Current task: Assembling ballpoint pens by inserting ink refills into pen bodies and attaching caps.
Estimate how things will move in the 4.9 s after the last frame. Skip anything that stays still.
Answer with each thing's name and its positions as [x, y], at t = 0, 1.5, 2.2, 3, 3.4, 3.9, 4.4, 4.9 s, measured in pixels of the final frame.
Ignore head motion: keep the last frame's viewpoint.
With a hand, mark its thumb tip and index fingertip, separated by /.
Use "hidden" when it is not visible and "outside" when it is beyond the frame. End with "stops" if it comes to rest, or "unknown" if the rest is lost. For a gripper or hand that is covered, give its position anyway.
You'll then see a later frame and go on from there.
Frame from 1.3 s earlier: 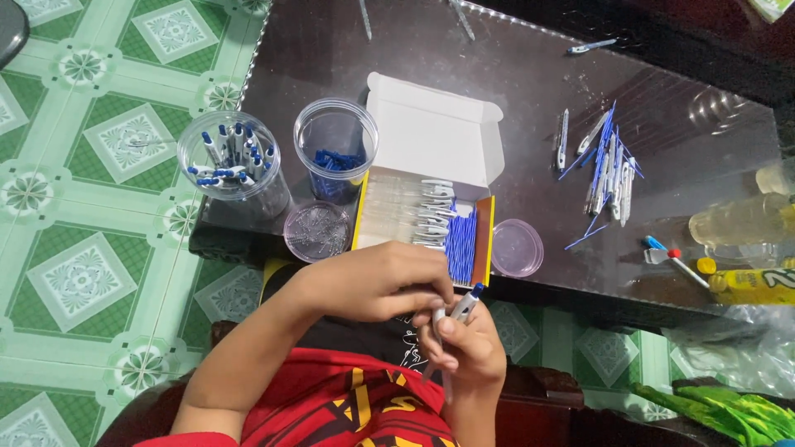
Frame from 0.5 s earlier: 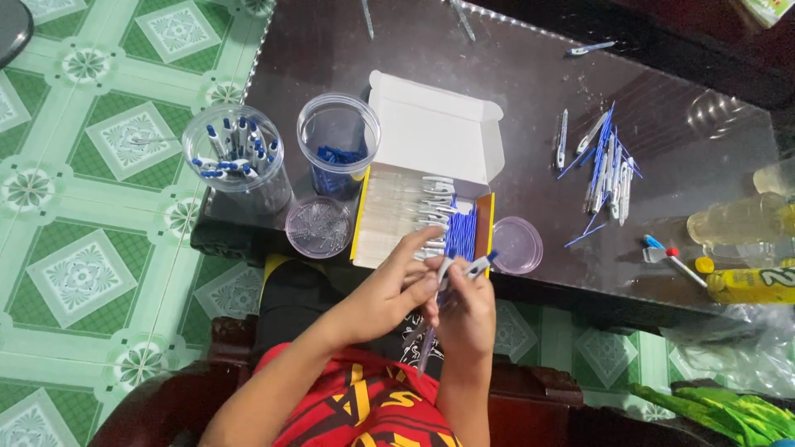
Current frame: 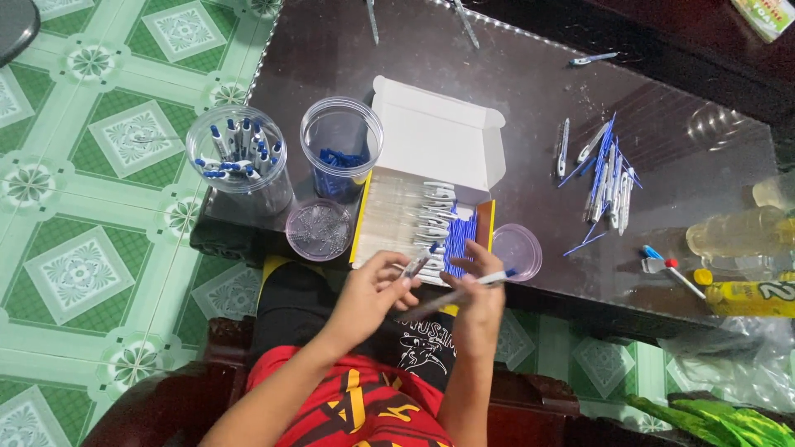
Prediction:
white and blue ballpoint pen: [407, 273] [371, 290] [363, 297] [368, 290] [371, 293] [366, 300] [391, 309] [389, 310]
white and blue ballpoint pen: [460, 293] [455, 316] [438, 309] [436, 331] [439, 338] [439, 343] [470, 340] [480, 343]
left hand: [409, 282]/[410, 263] [362, 235]/[359, 290] [353, 246]/[346, 287] [331, 250]/[348, 246] [335, 258]/[325, 270] [331, 267]/[312, 278] [339, 287]/[328, 293] [333, 284]/[324, 287]
right hand: [465, 276]/[471, 241] [520, 275]/[478, 310] [420, 305]/[426, 292] [399, 325]/[394, 325] [400, 326]/[405, 326] [392, 334]/[409, 341] [427, 330]/[439, 322] [437, 330]/[448, 327]

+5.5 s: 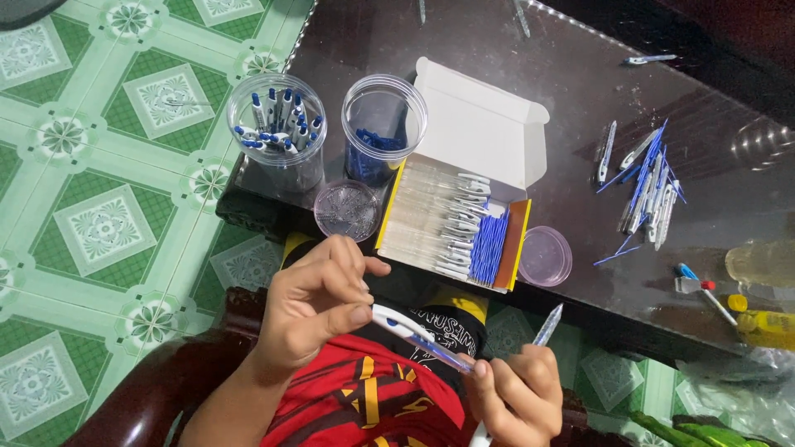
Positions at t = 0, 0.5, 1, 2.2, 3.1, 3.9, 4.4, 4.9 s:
white and blue ballpoint pen: [420, 338] [425, 364] [420, 321] [178, 161] hidden hidden hidden hidden
white and blue ballpoint pen: [515, 379] [542, 382] [522, 380] [483, 182] hidden hidden hidden hidden
left hand: [369, 309]/[362, 311] [358, 346]/[359, 331] [407, 334]/[415, 278] [132, 146]/[175, 150] [267, 129]/[273, 93] [371, 254]/[353, 221] [369, 255]/[362, 225] [445, 220]/[462, 192]
right hand: [462, 353]/[478, 367] [478, 363]/[495, 386] [463, 343]/[475, 364] [561, 150]/[503, 165] [293, 141]/[299, 135] [458, 214]/[479, 204] [467, 213]/[480, 207] [465, 214]/[475, 205]

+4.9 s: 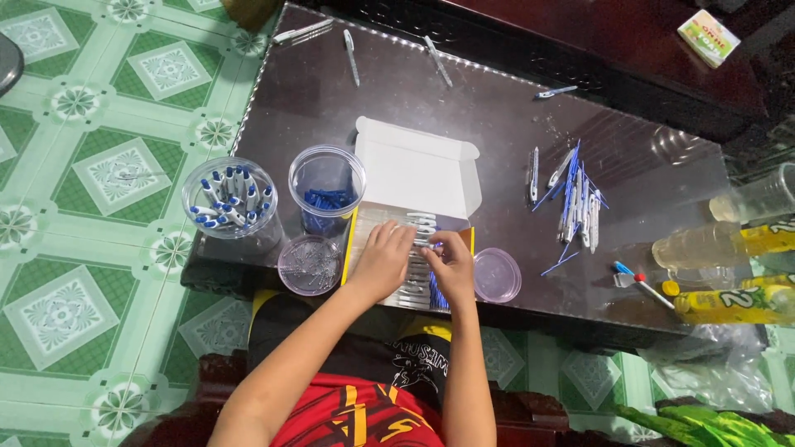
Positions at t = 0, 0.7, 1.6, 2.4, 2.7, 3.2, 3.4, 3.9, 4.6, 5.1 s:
pair of empty pen barrels: hidden [404, 264] [398, 290] [393, 286] [392, 286] [400, 297] [399, 295] [308, 292] [282, 293] [281, 288]
pair of blue ink refills: hidden hidden [479, 269] [472, 268] [469, 274] [470, 277] [468, 282] [426, 235] hidden hidden
left hand: [405, 257]/[415, 229] [406, 271]/[417, 257] [399, 301]/[406, 288] [396, 295]/[402, 281] [393, 293]/[398, 279] [402, 307]/[408, 292] [400, 306]/[407, 290] [329, 283]/[317, 289] [293, 289]/[278, 286] [294, 281]/[288, 283]
right hand: [421, 249]/[429, 239] [466, 264]/[469, 261] [468, 262]/[469, 268] [470, 267]/[473, 263] [468, 265]/[472, 264] [473, 270]/[481, 260] [470, 274]/[479, 270] [418, 240]/[414, 235] [300, 268]/[298, 259] [298, 263]/[299, 256]

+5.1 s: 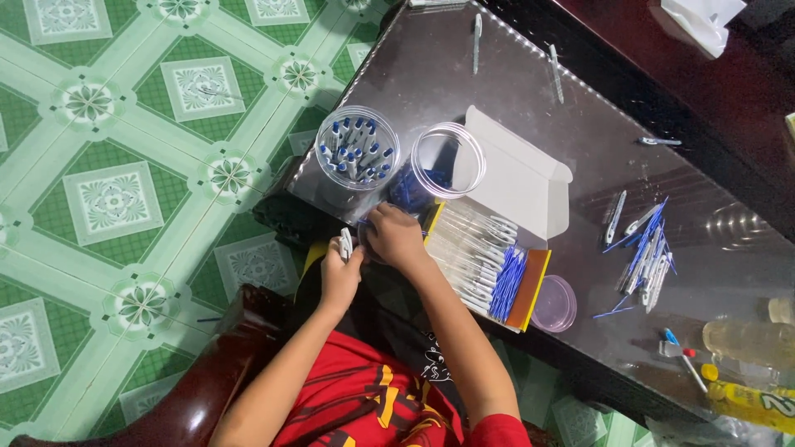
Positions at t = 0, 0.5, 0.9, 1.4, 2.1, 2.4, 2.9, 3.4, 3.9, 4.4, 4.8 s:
pair of empty pen barrels: [345, 248] [353, 244] [361, 239] [357, 244] [402, 257] [407, 248] [430, 271] [411, 268] [410, 263] [420, 263] [426, 269]
pair of blue ink refills: hidden hidden hidden hidden [462, 241] [479, 258] [485, 270] [484, 265] [470, 255] [469, 266] [472, 265]
left hand: [360, 246]/[353, 246] [367, 243]/[361, 242] [375, 238]/[370, 237] [372, 244]/[368, 242] [416, 256]/[413, 251] [431, 237]/[422, 249] [440, 273]/[443, 264] [437, 272]/[434, 256] [433, 264]/[425, 253] [427, 267]/[436, 249] [440, 278]/[442, 266]
right hand: [369, 230]/[372, 224] [378, 225]/[380, 217] [381, 220]/[381, 216] [399, 209]/[393, 194] [438, 233]/[445, 227] [460, 244]/[466, 238] [458, 256]/[467, 252] [459, 251]/[460, 243] [451, 251]/[457, 228] [447, 253]/[451, 243] [459, 254]/[456, 249]

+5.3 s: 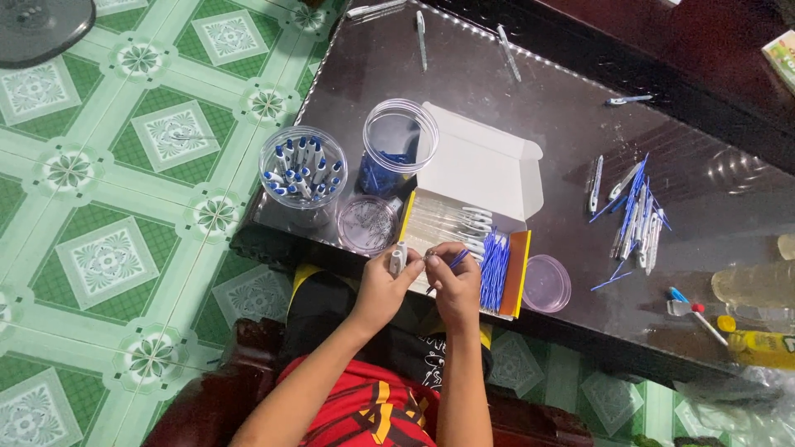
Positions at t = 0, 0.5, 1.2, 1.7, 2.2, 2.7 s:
pair of empty pen barrels: [396, 263] [403, 257] [397, 262] [378, 261] [349, 247] [383, 271]
pair of blue ink refills: [451, 267] [457, 273] [453, 267] [452, 256] [406, 228] [473, 270]
left hand: [421, 262]/[419, 263] [424, 252]/[424, 252] [427, 249]/[424, 240] [406, 248]/[401, 232] [377, 245]/[361, 236] [405, 274]/[391, 270]
right hand: [430, 257]/[434, 253] [440, 257]/[441, 253] [431, 257]/[434, 247] [430, 245]/[433, 241] [387, 225]/[386, 232] [436, 254]/[433, 261]

